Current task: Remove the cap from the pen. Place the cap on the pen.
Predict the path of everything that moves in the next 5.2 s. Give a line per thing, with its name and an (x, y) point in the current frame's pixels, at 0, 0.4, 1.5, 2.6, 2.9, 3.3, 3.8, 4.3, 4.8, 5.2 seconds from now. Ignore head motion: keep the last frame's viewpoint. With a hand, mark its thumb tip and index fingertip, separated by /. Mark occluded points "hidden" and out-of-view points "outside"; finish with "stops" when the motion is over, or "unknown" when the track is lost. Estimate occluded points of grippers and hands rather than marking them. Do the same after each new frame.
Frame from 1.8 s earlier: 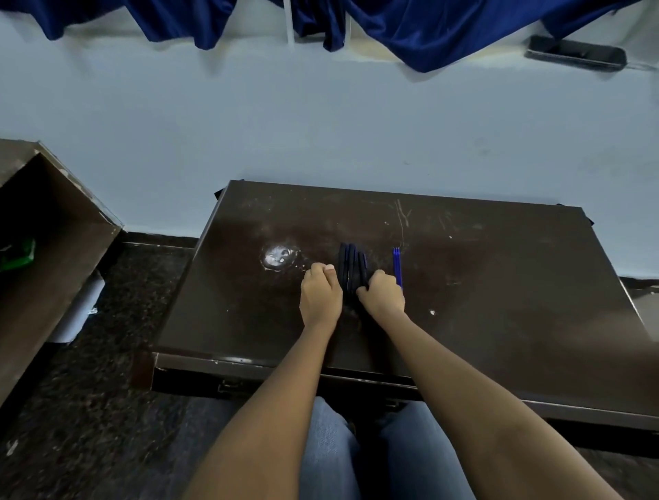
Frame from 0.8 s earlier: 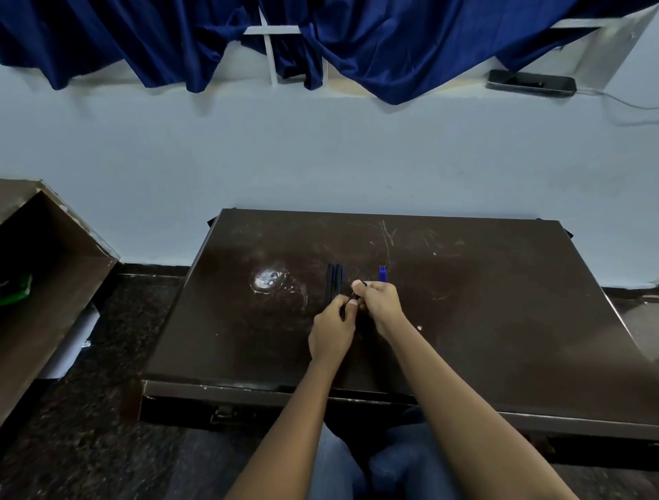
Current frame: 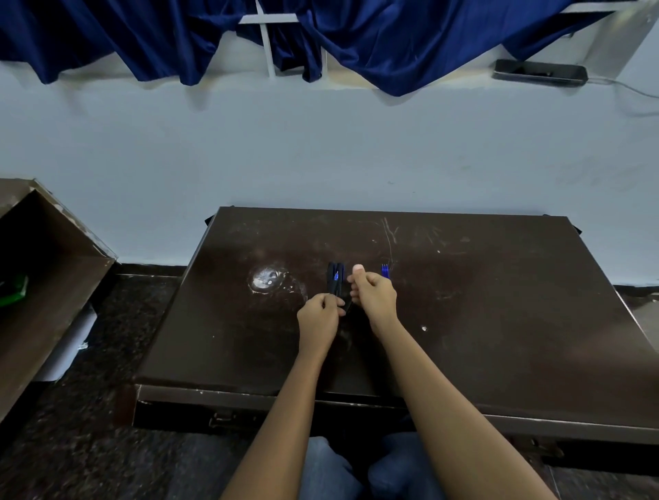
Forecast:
black pen: (334, 293) (343, 288) (344, 286) (341, 282) (342, 281) (344, 282) (343, 281) (336, 291) (334, 287) (342, 289)
black pen grip with blue tip: (337, 278) (350, 265) (351, 268) (347, 260) (347, 264) (351, 265) (350, 266) (376, 270) (360, 301) (354, 304)
left hand: (331, 299)/(345, 303) (342, 285)/(352, 294) (339, 290)/(352, 308) (342, 282)/(351, 288) (342, 280)/(349, 288) (343, 279)/(355, 280) (345, 279)/(357, 280) (334, 286)/(351, 285) (331, 284)/(346, 280) (342, 288)/(353, 289)
right hand: (357, 267)/(348, 284) (341, 267)/(342, 274) (342, 269)/(336, 276) (340, 266)/(337, 268) (341, 268)/(334, 265) (350, 272)/(340, 256) (351, 267)/(345, 256) (374, 272)/(375, 266) (369, 290)/(366, 291) (347, 266)/(343, 261)

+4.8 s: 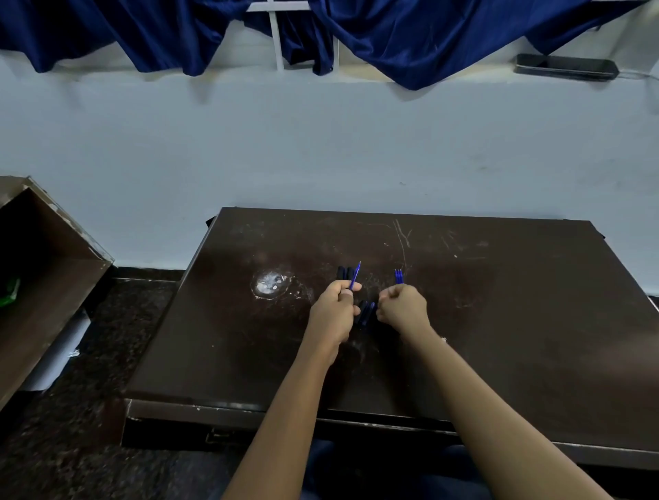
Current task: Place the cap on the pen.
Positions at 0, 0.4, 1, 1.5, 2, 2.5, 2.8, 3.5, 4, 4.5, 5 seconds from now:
black pen grip with blue tip: (374, 308) (368, 311) (368, 311) (368, 311) (368, 311) (368, 311) (368, 311) (368, 311) (368, 311) (372, 312) (383, 249)
blue ink refill: (355, 275) (350, 260) (338, 239) (338, 245) (346, 250) stops
blue ink refill: hidden hidden hidden hidden (400, 296) (397, 296) (395, 287) (371, 252) (344, 265) (346, 267) (352, 271)
left hand: (343, 289)/(360, 285) (356, 293)/(368, 295) (344, 281)/(358, 282) (344, 280)/(359, 279) (345, 286)/(360, 283) (343, 286)/(359, 285) (347, 285)/(364, 290) (339, 286)/(357, 292) (332, 281)/(353, 287) (332, 281)/(352, 286) (339, 283)/(358, 289)
right hand: (383, 296)/(379, 298) (361, 269)/(357, 264) (360, 246)/(349, 246) (361, 249)/(349, 248) (391, 257)/(401, 260) (397, 296)/(405, 295) (397, 284)/(404, 286) (380, 248)/(373, 250) (369, 289)/(364, 285) (368, 323)/(376, 307) (390, 247)/(393, 240)

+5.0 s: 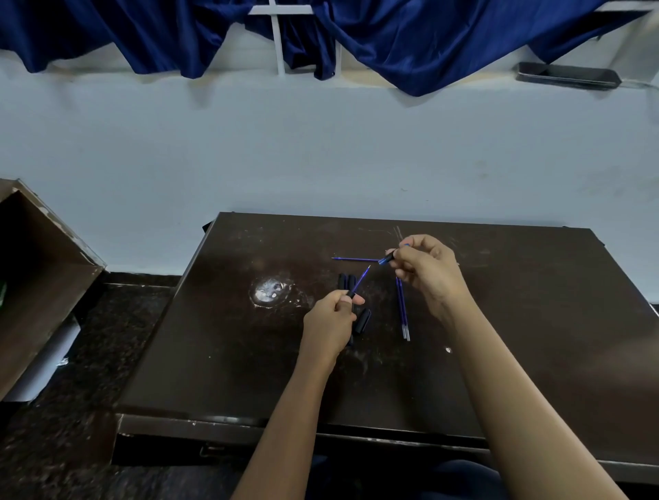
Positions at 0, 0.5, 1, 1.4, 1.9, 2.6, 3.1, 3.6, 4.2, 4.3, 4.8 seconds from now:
black pen: (348, 298) (349, 298) (351, 293) (353, 295) (354, 292) (351, 297) (353, 298) (356, 297) (360, 292) (361, 290) (342, 287)
black pen grip with blue tip: (388, 258) (378, 258) (364, 263) (365, 266) (367, 262) (365, 264) (364, 265) (364, 263) (372, 257) (372, 253) (356, 264)
left hand: (342, 292)/(361, 298) (343, 293)/(361, 299) (337, 277)/(359, 306) (343, 276)/(366, 302) (342, 278)/(367, 306) (336, 274)/(359, 296) (342, 280)/(364, 303) (353, 280)/(376, 296) (359, 273)/(368, 297) (357, 270)/(366, 293) (335, 279)/(340, 302)
right hand: (394, 255)/(399, 248) (374, 261)/(376, 253) (360, 262)/(361, 259) (360, 264)/(357, 267) (357, 261)/(361, 268) (355, 263)/(360, 271) (355, 264)/(358, 273) (362, 269)/(350, 256) (371, 261)/(357, 248) (370, 257)/(360, 248) (351, 263)/(345, 259)

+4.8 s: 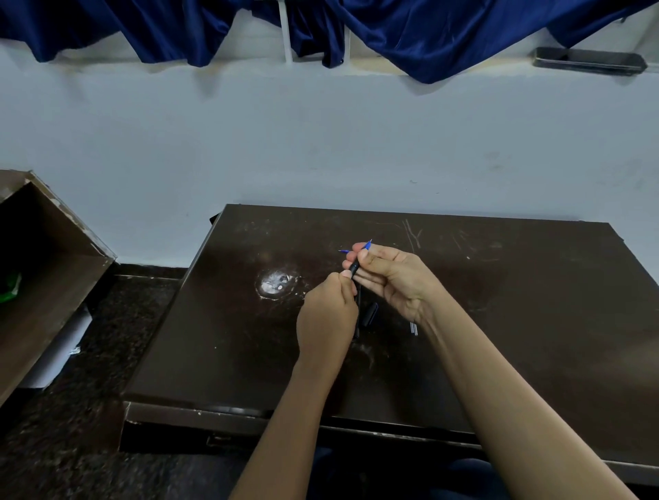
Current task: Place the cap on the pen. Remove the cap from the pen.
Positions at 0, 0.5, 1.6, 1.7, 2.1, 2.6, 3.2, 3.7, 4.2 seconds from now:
black pen: (348, 278) (348, 282) (364, 285) (361, 283) (335, 280) (328, 283) (384, 297) (385, 298) (380, 308)
black pen cap: (371, 314) (371, 313) (392, 247) (382, 253) (359, 259) (322, 242) (380, 276) stops
black pen grip with blue tip: (362, 255) (358, 259) (376, 264) (371, 268) hidden hidden hidden hidden hidden
left hand: (341, 270)/(346, 294) (337, 280)/(355, 293) (355, 277)/(369, 299) (357, 276)/(371, 299) (346, 273)/(360, 293) (330, 268)/(348, 269) (332, 269)/(339, 280) (328, 269)/(336, 278) (319, 268)/(333, 275)
right hand: (358, 254)/(351, 251) (363, 316)/(373, 303) (392, 236)/(399, 230) (379, 243)/(385, 235) (354, 252)/(365, 246) (342, 289)/(348, 287) (382, 310)/(386, 308) (387, 312)/(390, 308) (349, 313)/(362, 313)

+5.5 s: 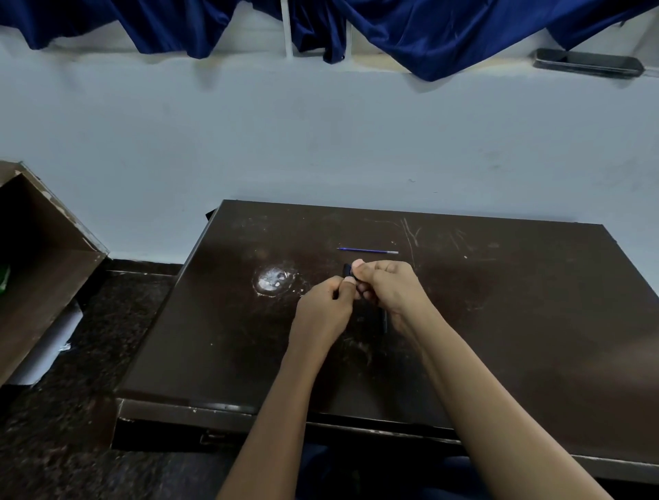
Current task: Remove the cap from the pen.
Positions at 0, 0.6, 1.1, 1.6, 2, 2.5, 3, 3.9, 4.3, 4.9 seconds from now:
black pen: (349, 282) (351, 285) (333, 282) (339, 282) (352, 289) (352, 284) (350, 282) (351, 280) (348, 277) (353, 274)
black pen cap: (357, 270) (364, 268) (362, 311) (367, 315) stops
black pen grip with blue tip: hidden (355, 279) (334, 269) (341, 267) (361, 268) (367, 252) (360, 258) (359, 262) (354, 260) (364, 251)
left hand: (348, 276)/(357, 297) (351, 282)/(366, 303) (333, 289)/(348, 287) (339, 286)/(352, 289) (352, 287)/(364, 297) (360, 268)/(366, 281) (353, 278)/(368, 288) (354, 276)/(365, 291) (348, 275)/(358, 289) (355, 269)/(366, 285)
right hand: (353, 261)/(353, 281) (375, 266)/(360, 263) (365, 314)/(364, 306) (354, 269)/(354, 283) (343, 271)/(346, 271) (354, 252)/(351, 251) (351, 266)/(349, 259) (356, 270)/(341, 256) (355, 264)/(345, 251) (343, 258)/(345, 257)

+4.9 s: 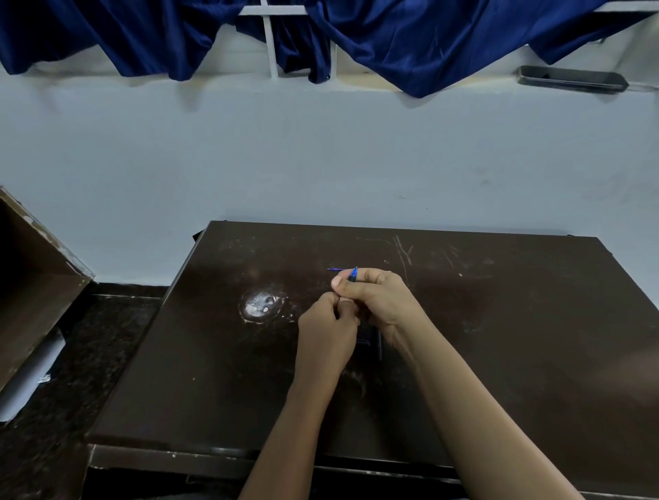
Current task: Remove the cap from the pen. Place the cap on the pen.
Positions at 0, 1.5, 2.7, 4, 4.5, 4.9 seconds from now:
black pen: (343, 300) (322, 308) (329, 320) (331, 312) stops
black pen grip with blue tip: (352, 277) (358, 296) (360, 334) stops
blue ink refill: hidden (328, 285) (360, 268) (344, 267) (353, 268) (353, 268)
left hand: (345, 295)/(356, 312) (315, 304)/(336, 309) (328, 321)/(346, 321) (332, 311)/(347, 312) (326, 308)/(343, 310) (330, 312)/(344, 311)
right hand: (332, 283)/(334, 281) (372, 299)/(356, 288) (361, 258)/(349, 248) (361, 264)/(350, 264) (375, 253)/(367, 249) (397, 314)/(416, 320)

